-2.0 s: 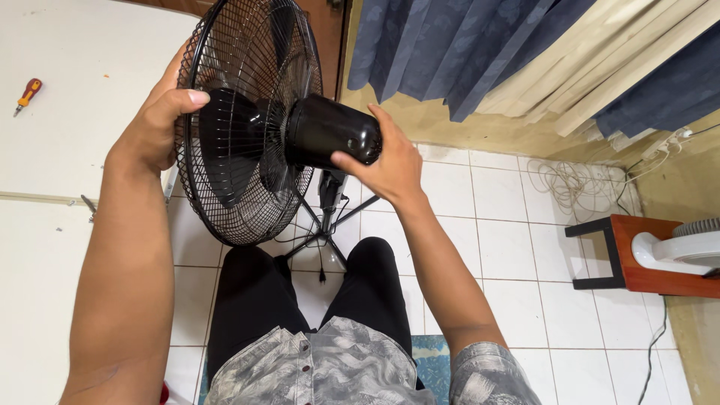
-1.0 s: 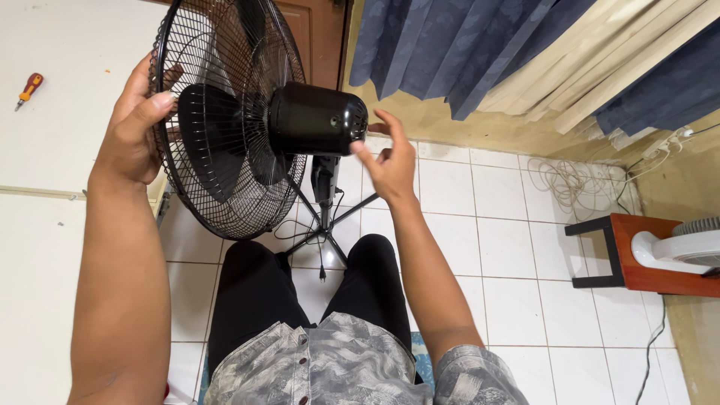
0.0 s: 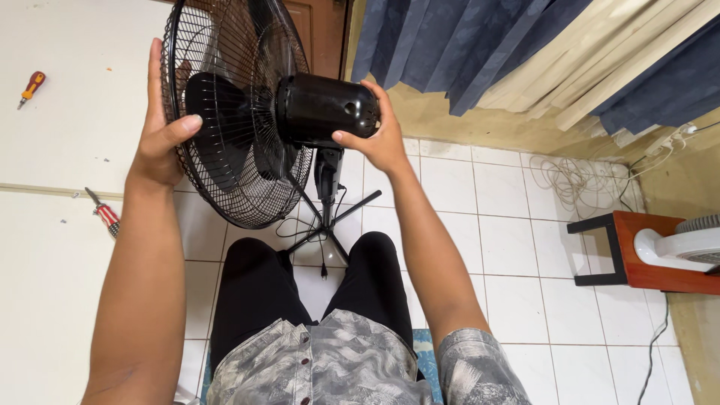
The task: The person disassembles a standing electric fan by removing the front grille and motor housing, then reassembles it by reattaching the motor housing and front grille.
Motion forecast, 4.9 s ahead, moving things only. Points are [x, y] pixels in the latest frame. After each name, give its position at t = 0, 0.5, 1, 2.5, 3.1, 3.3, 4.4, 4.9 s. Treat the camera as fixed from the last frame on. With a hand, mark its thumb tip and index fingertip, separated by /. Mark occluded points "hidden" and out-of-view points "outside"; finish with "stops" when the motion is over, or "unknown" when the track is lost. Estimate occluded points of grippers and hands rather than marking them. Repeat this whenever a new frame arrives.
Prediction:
left hand: [192, 128]/[161, 46] [189, 95]/[185, 33] [170, 63]/[170, 45] [195, 151]/[167, 63] [203, 154]/[169, 64] [204, 158]/[171, 67] [180, 103]/[175, 13] [187, 99]/[180, 16]

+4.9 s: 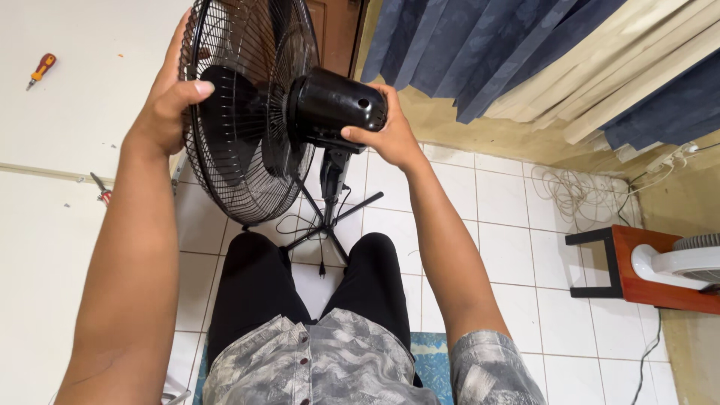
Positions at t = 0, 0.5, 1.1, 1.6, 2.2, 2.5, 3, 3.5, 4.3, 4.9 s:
black plastic motor housing: [342, 108] [347, 107] [345, 111] [356, 112] [365, 117] [358, 111] [361, 114] [345, 115] [343, 120] [339, 128]
left hand: [202, 95]/[199, 9] [220, 151]/[188, 59] [211, 150]/[186, 59] [215, 150]/[197, 54] [165, 136]/[184, 79] [181, 132]/[177, 62] [220, 129]/[197, 55] [207, 142]/[194, 69] [218, 181]/[188, 97] [183, 155]/[170, 83]
right hand: [346, 133]/[367, 87] [351, 133]/[373, 90] [343, 140]/[381, 93] [360, 134]/[384, 87] [371, 139]/[390, 91] [365, 135]/[384, 86] [365, 138]/[385, 88] [347, 150]/[379, 93] [348, 158]/[369, 94] [347, 169]/[365, 103]

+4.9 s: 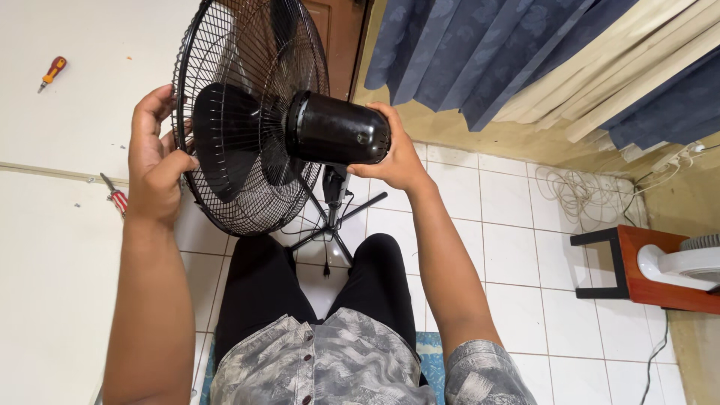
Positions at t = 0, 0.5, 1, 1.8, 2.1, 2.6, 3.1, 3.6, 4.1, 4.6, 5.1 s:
black standing fan: [259, 121] [260, 122] [257, 120] [256, 129] [253, 132] [252, 129] [255, 133] [254, 135] [254, 131] [252, 134] [249, 134]
black plastic motor housing: [342, 132] [342, 133] [340, 128] [342, 131] [336, 135] [330, 130] [334, 136] [329, 140] [328, 136] [328, 134] [323, 139]
left hand: [186, 161]/[173, 89] [208, 136]/[156, 68] [198, 130]/[198, 54] [192, 121]/[207, 49] [192, 131]/[199, 54] [185, 131]/[191, 52] [178, 132]/[187, 57] [187, 134]/[189, 54] [192, 139]/[187, 56] [188, 129]/[179, 49] [168, 129]/[172, 55]
right hand: [350, 173]/[368, 106] [350, 175]/[370, 108] [348, 169]/[369, 103] [351, 166]/[369, 103] [344, 173]/[363, 108] [345, 176]/[328, 100] [359, 174]/[330, 109] [354, 174]/[320, 112] [351, 172]/[318, 108] [351, 172]/[322, 107] [351, 178]/[313, 113]

